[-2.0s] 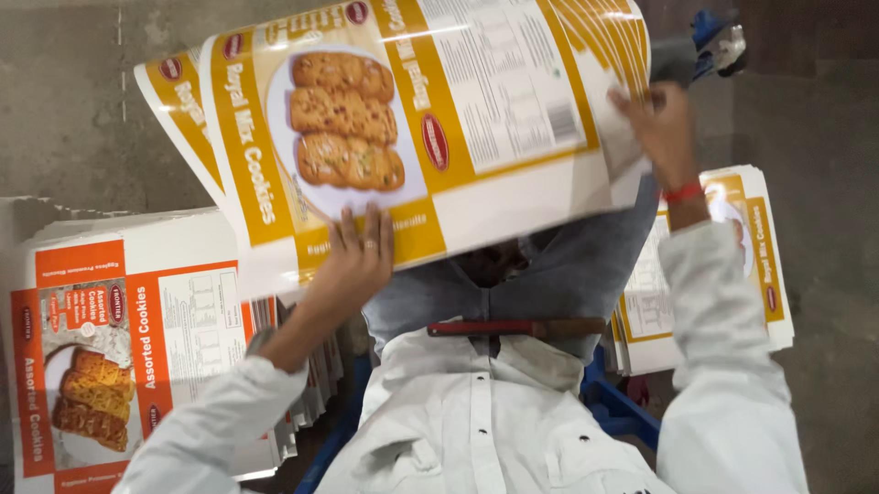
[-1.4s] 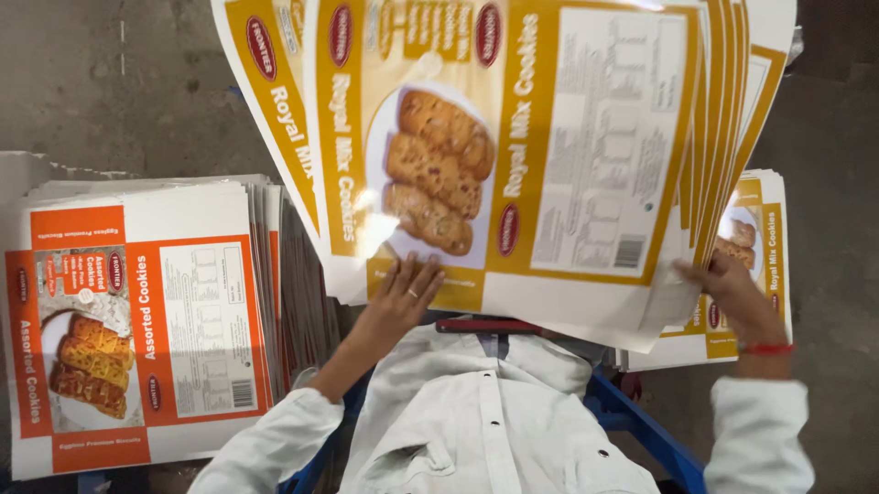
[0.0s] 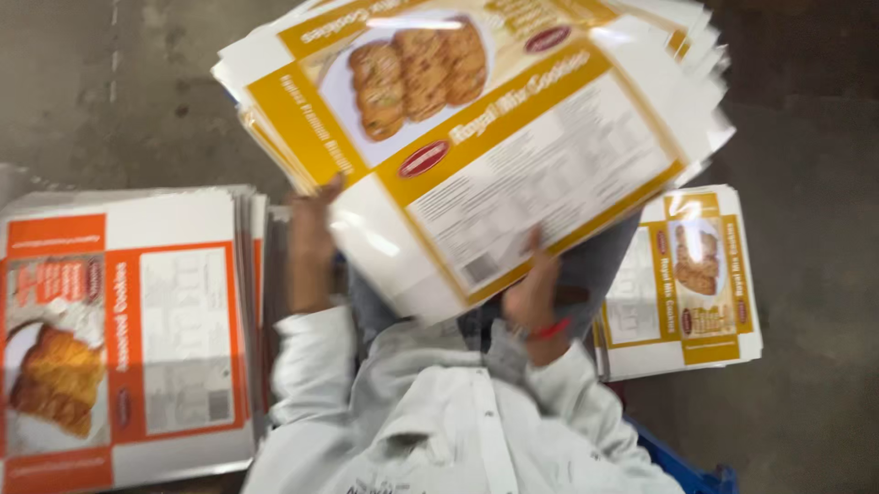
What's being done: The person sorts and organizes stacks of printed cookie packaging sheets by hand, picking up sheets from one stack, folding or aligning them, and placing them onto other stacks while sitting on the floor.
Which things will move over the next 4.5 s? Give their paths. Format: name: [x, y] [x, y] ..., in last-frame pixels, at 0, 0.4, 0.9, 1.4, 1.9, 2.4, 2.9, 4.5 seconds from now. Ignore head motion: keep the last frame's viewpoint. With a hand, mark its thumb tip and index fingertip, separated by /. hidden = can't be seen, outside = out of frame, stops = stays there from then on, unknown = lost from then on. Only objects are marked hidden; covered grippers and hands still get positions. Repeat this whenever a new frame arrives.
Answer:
bunch of yellow Royal Mix Cookies sheets: [474, 123] [422, 154] [428, 158] [455, 162] [503, 81] [497, 156] [494, 165] outside
left hand: [342, 180]/[332, 163] [284, 190]/[282, 174] [295, 222]/[293, 208] [319, 202]/[310, 188] [236, 64]/[227, 53] [250, 80]/[284, 50] [282, 127]/[324, 78] [429, 79]/[433, 61]
right hand: [539, 226]/[526, 229] [495, 320]/[484, 323] [634, 90]/[647, 74] [614, 166]/[613, 157] [758, 138]/[786, 105] [785, 133]/[770, 82] [704, 171]/[720, 107] outside

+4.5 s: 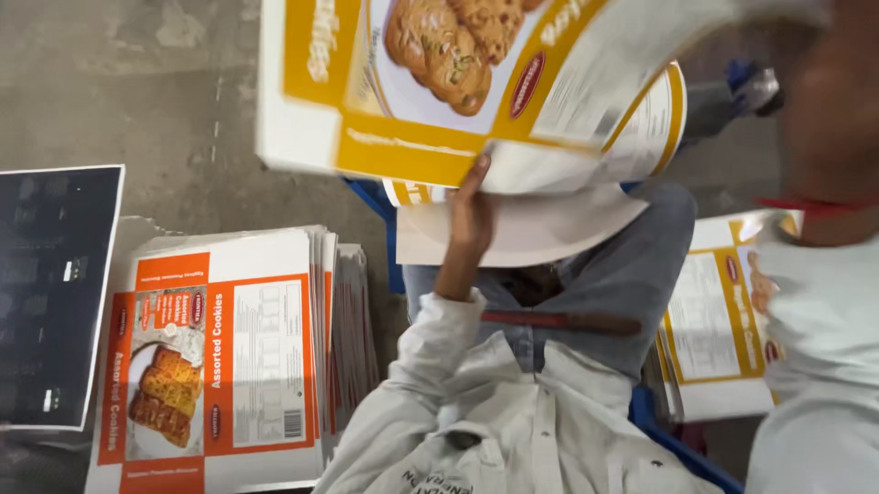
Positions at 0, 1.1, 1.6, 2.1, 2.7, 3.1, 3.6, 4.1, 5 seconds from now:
bunch of yellow Royal Mix Cookies sheets: [508, 62] [563, 134] [579, 170] [573, 165] [518, 208] [625, 187] outside [842, 382] [797, 387]
roll of printed cookie packaging: [577, 158] [577, 158] [577, 158] [577, 158] [577, 158] [577, 158] [577, 158] [639, 194] [532, 187]
red-bladed knife with wooden handle: [556, 321] [556, 321] [556, 321] [556, 321] [556, 321] [556, 321] [556, 321] [556, 321] [563, 438]
left hand: [472, 172]/[476, 155] [532, 244]/[528, 237] [521, 101]/[503, 90] [421, 96]/[415, 92] [406, 261]/[399, 242] [533, 233]/[515, 208] outside/[872, 284] [628, 206]/[615, 178] [441, 217]/[424, 199]

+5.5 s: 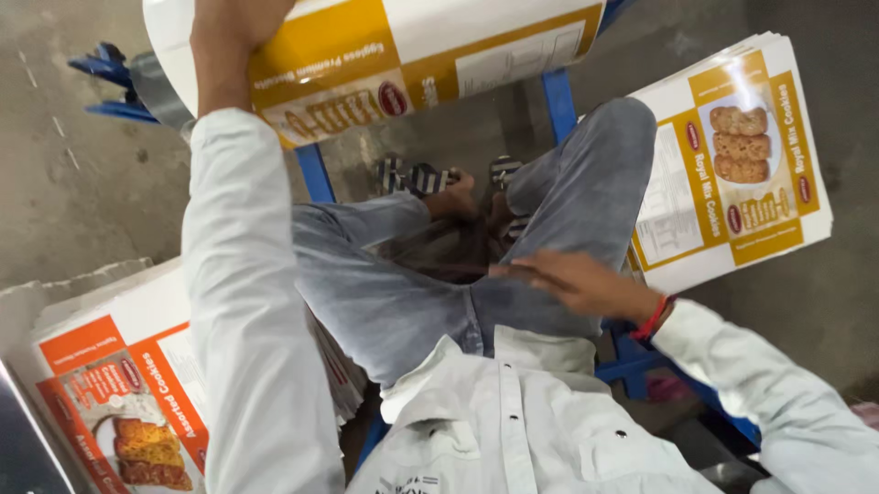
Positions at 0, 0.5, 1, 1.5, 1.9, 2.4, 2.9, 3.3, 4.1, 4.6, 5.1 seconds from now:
bunch of yellow Royal Mix Cookies sheets: hidden hidden hidden hidden outside outside outside outside [352, 1] outside outside
roll of printed cookie packaging: [373, 32] [366, 45] [370, 43] [371, 47] [372, 50] [371, 45] [376, 40] [370, 39] [375, 39] [366, 42] [362, 21]
red-bladed knife with wooden handle: [508, 270] [600, 63] [511, 73] [484, 92] [595, 8] [443, 130] [599, 8] [483, 122] [514, 100] [589, 8] [486, 46]
right hand: [534, 288]/[512, 259] [602, 101]/[558, 104] [500, 67]/[483, 77] [470, 108]/[463, 116] outside/[576, 2] [438, 111]/[430, 133] outside/[576, 11] [473, 76]/[463, 82] [502, 57]/[497, 72] [575, 2]/[562, 18] [475, 69]/[470, 82]

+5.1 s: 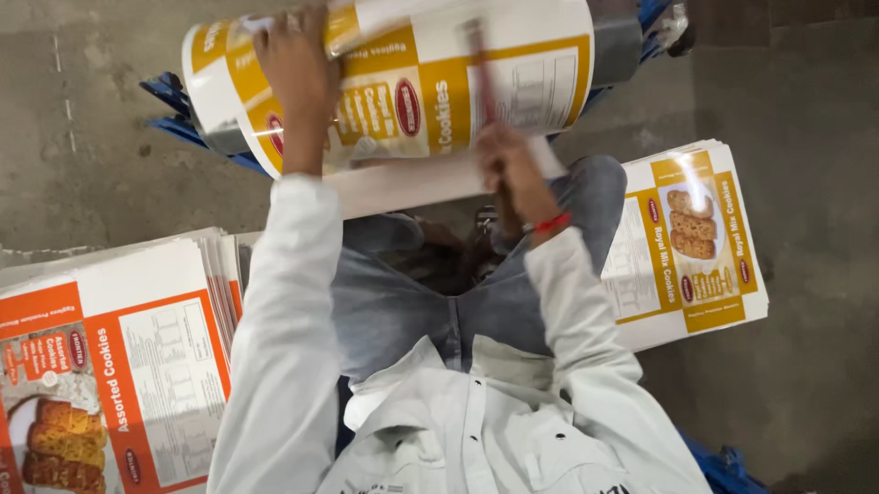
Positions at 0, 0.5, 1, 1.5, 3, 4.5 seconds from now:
bunch of yellow Royal Mix Cookies sheets: [378, 25] [395, 79] [401, 54] [383, 17] outside [391, 67]
roll of printed cookie packaging: [398, 89] [404, 103] [410, 104] [398, 95] [398, 75] [414, 130]
red-bladed knife with wooden handle: [492, 126] [475, 199] [579, 115] [580, 91] [534, 101] [498, 350]
left hand: [338, 74]/[325, 18] [359, 126]/[352, 85] [363, 102]/[356, 58] [344, 61]/[328, 18] [339, 46]/[320, 13] [353, 114]/[354, 94]
right hand: [490, 137]/[484, 148] [473, 158]/[469, 176] [566, 109]/[559, 114] [572, 86]/[561, 97] [532, 98]/[524, 111] [521, 341]/[511, 327]

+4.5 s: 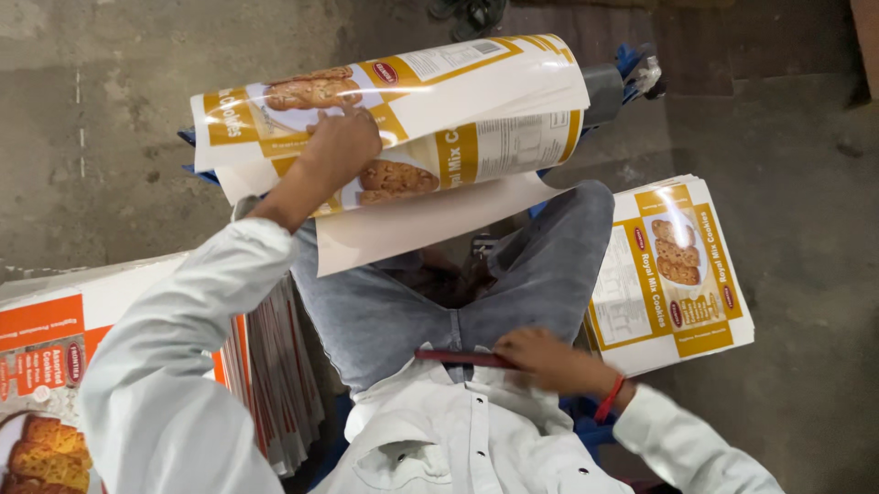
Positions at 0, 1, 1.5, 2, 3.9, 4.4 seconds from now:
bunch of yellow Royal Mix Cookies sheets: [391, 96] [450, 193] [456, 193] [411, 170] [366, 110] [453, 162]
red-bladed knife with wooden handle: [494, 360] [529, 370] stops
left hand: [355, 138]/[356, 120] [343, 297]/[310, 271] [264, 218]/[291, 193] [314, 264]/[302, 249] [342, 255]/[349, 235] [476, 250]/[479, 247]
right hand: [516, 357]/[506, 344] [579, 266]/[588, 236] [595, 243]/[589, 209] [433, 331]/[425, 315] [657, 9]/outside [474, 208]/[465, 157]

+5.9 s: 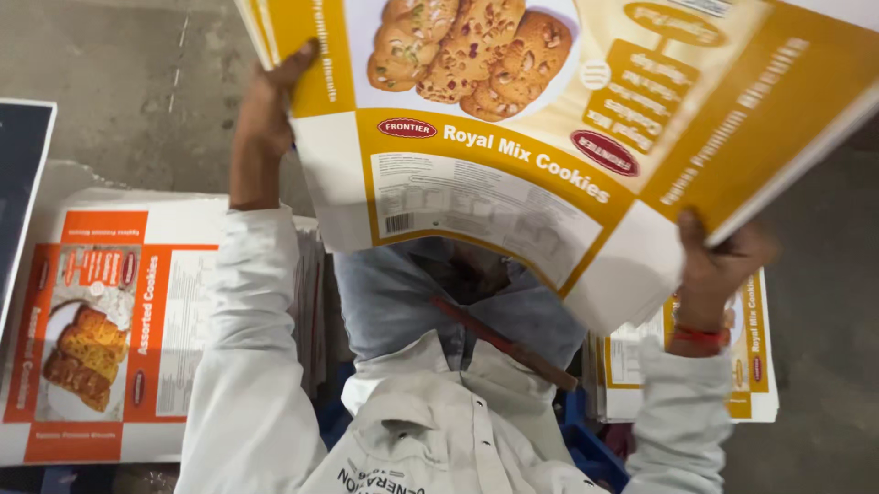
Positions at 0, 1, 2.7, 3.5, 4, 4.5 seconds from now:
bunch of yellow Royal Mix Cookies sheets: [529, 117] [536, 110] [740, 351] stops
roll of printed cookie packaging: hidden hidden [544, 173] [548, 147] [496, 156] [498, 151]
red-bladed knife with wooden handle: [505, 344] [505, 344] [505, 344] [505, 344] [543, 427] [681, 251]
left hand: [310, 54]/[315, 37] [377, 203]/[373, 190] [437, 179]/[425, 152] [422, 143]/[408, 108] [424, 98]/[411, 77] [470, 132]/[452, 78]
right hand: [685, 207]/[700, 205] [611, 246]/[630, 227] [737, 422]/[743, 447] [661, 213]/[681, 209] [549, 458]/[547, 426] [671, 260]/[648, 274]

